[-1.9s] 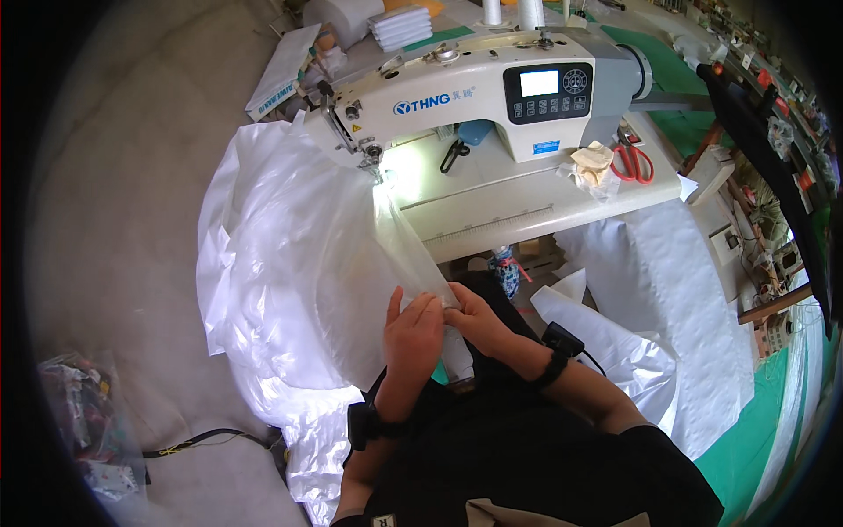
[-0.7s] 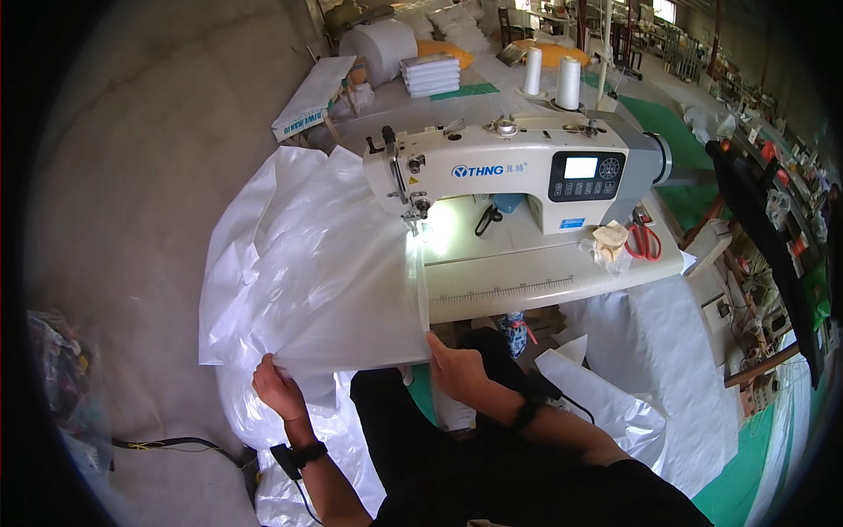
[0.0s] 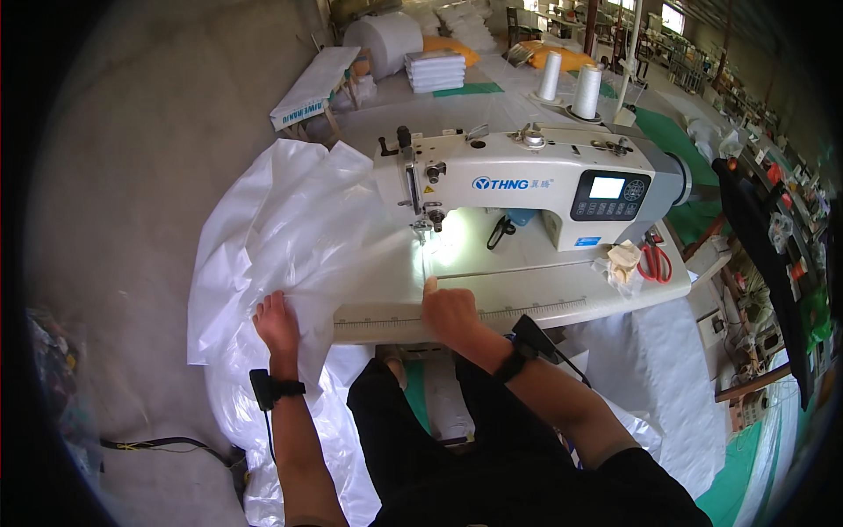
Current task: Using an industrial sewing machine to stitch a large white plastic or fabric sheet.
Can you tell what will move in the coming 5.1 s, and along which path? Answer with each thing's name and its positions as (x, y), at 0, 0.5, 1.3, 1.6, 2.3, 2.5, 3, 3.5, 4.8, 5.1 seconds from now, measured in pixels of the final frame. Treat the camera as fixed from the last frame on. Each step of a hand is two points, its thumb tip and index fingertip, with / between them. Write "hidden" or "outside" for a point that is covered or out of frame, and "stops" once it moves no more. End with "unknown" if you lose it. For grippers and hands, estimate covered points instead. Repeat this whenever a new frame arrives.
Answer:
large white plastic sheet: (292, 257) (279, 255) (296, 248) (294, 245) (289, 249) (289, 248) (286, 252) (283, 251) (319, 300) (306, 305)
left hand: (283, 305)/(280, 294) (282, 274)/(281, 268) (410, 251)/(409, 248) (414, 255)/(413, 249) (411, 249)/(405, 251) (411, 249)/(406, 247) (412, 247)/(401, 242) (323, 292)/(321, 286) (244, 319)/(215, 312) (246, 355)/(253, 361)
right hand: (434, 305)/(436, 283) (431, 275)/(430, 255) (431, 261)/(425, 257) (428, 253)/(433, 255) (437, 249)/(439, 254) (437, 251)/(435, 260) (440, 259)/(432, 249) (447, 270)/(442, 260) (432, 422)/(417, 418) (450, 430)/(441, 418)

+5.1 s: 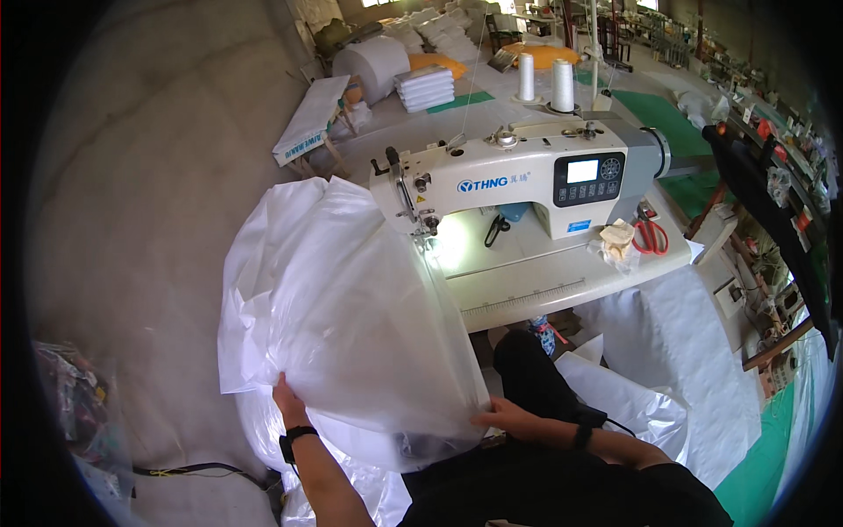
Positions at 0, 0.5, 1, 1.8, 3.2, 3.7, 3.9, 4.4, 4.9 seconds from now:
large white plastic sheet: (336, 316) (325, 338) (313, 342) (317, 328) (317, 333) (312, 334) (313, 334) (330, 332) (328, 340)
left hand: (281, 369)/(289, 375) (213, 448)/(201, 448) (440, 271)/(432, 259) (430, 263)/(432, 255) (432, 267)/(434, 256) (441, 273)/(434, 262) (437, 272)/(435, 256) (426, 283)/(423, 271) (432, 286)/(440, 275)
right hand: (474, 419)/(467, 409) (412, 412)/(404, 413) (415, 400)/(422, 405) (442, 250)/(446, 250) (449, 246)/(454, 246) (447, 269)/(454, 278) (440, 354)/(451, 351) (472, 384)/(461, 384) (458, 325)/(460, 300)

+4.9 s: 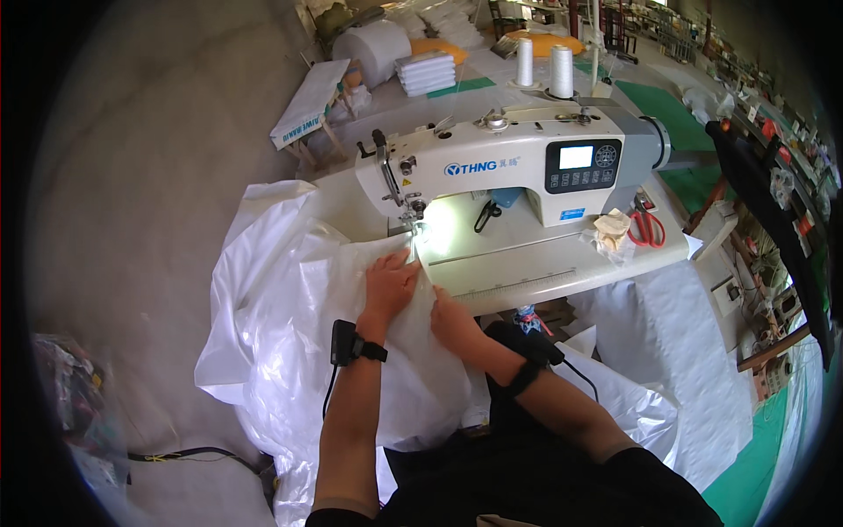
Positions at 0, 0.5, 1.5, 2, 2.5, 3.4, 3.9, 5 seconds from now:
large white plastic sheet: (306, 329) (303, 325) (302, 306) (309, 298) (310, 298) (315, 338) (309, 355) (314, 347)
left hand: (410, 273)/(418, 262) (418, 300)/(418, 288) (386, 241)/(386, 231) (418, 270)/(425, 254) (420, 270)/(426, 254) (292, 312)/(279, 305) (366, 425)/(364, 420) (343, 400)/(338, 389)
right hand: (437, 313)/(439, 288) (438, 329)/(435, 297) (437, 290)/(441, 286) (427, 231)/(432, 229) (442, 206)/(442, 203) (401, 419)/(393, 409) (420, 496)/(404, 486) (434, 388)/(446, 374)

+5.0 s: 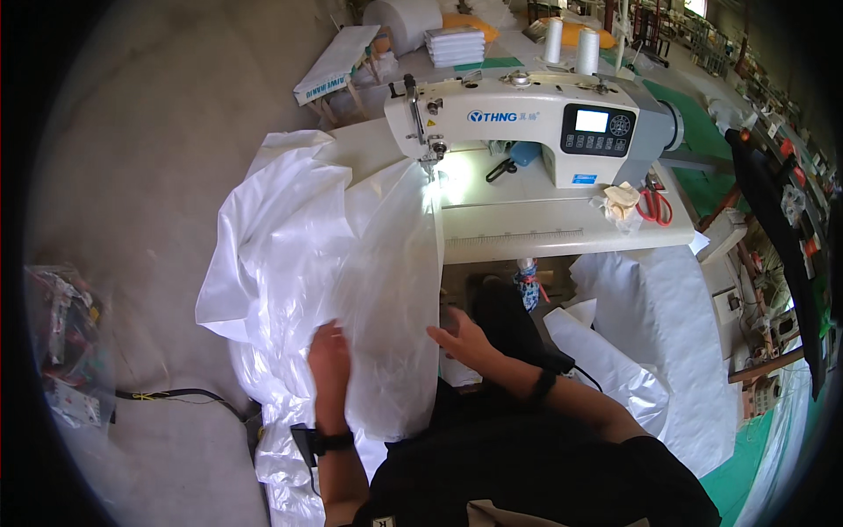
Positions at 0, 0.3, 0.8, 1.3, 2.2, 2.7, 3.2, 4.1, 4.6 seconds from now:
large white plastic sheet: (323, 277) (325, 275) (332, 265) (334, 261) (327, 240) (325, 222) (298, 225) (300, 223) (291, 225)
left hand: (343, 334)/(339, 322) (432, 340)/(427, 338) (448, 336)/(442, 336) (448, 367)/(439, 364) (421, 314)/(416, 306) (364, 246)/(351, 230) (354, 218)/(343, 205) (288, 235)/(287, 226) (354, 293)/(329, 275)
right hand: (435, 331)/(448, 322) (447, 313)/(436, 314) (452, 308)/(439, 308) (441, 311)/(434, 295) (435, 282)/(441, 251) (434, 228)/(438, 224) (413, 237)/(416, 247) (391, 296)/(387, 289) (382, 263)/(370, 245)

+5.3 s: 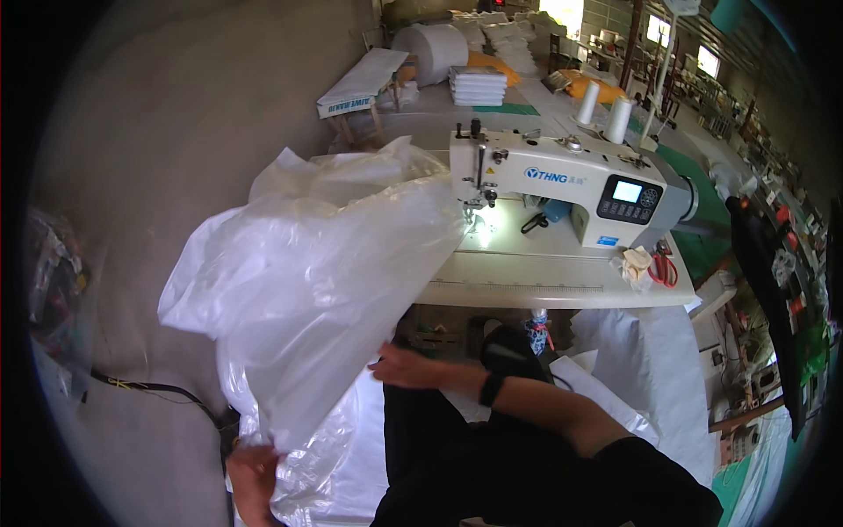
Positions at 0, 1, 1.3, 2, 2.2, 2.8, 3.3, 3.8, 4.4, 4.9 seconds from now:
large white plastic sheet: (316, 263) (360, 282) (372, 271) (358, 276) (358, 273) (354, 270) (356, 274) (347, 271) (353, 262) (346, 258)
left hand: (282, 457)/(279, 455) (361, 278)/(351, 264) (325, 245)/(349, 236) (403, 309)/(399, 313) (440, 353)/(438, 356) (356, 273)/(346, 257) (456, 330)/(451, 331) (457, 275)/(469, 265) (375, 278)/(365, 260) (468, 272)/(463, 260)
right hand: (372, 377)/(359, 356) (452, 390)/(446, 398) (460, 394)/(457, 406) (462, 362)/(468, 367) (446, 301)/(437, 316) (459, 385)/(456, 386) (459, 316)/(454, 313) (457, 336)/(462, 311) (465, 326)/(469, 301) (458, 318)/(464, 296)

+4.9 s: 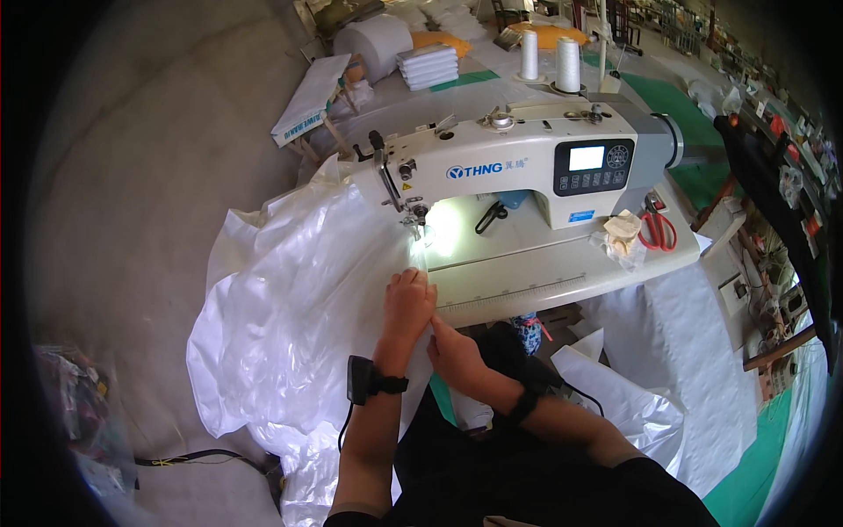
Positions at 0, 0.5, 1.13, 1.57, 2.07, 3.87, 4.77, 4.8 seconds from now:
large white plastic sheet: (303, 310) (302, 300) (283, 291) (283, 302) (281, 306) (271, 228) (308, 294) (310, 291)
black thread snips: (491, 216) (491, 216) (491, 216) (500, 213) (401, 255) (501, 253) stops
left hand: (433, 288)/(427, 275) (427, 280)/(419, 265) (385, 250)/(381, 239) (369, 263)/(364, 250) (364, 276)/(362, 267) (258, 419)/(281, 406) (298, 495)/(305, 475) (301, 486)/(302, 474)
right hand: (432, 341)/(434, 316) (470, 279)/(471, 271) (490, 250)/(491, 242) (503, 230)/(509, 224) (424, 268)/(425, 255) unknown

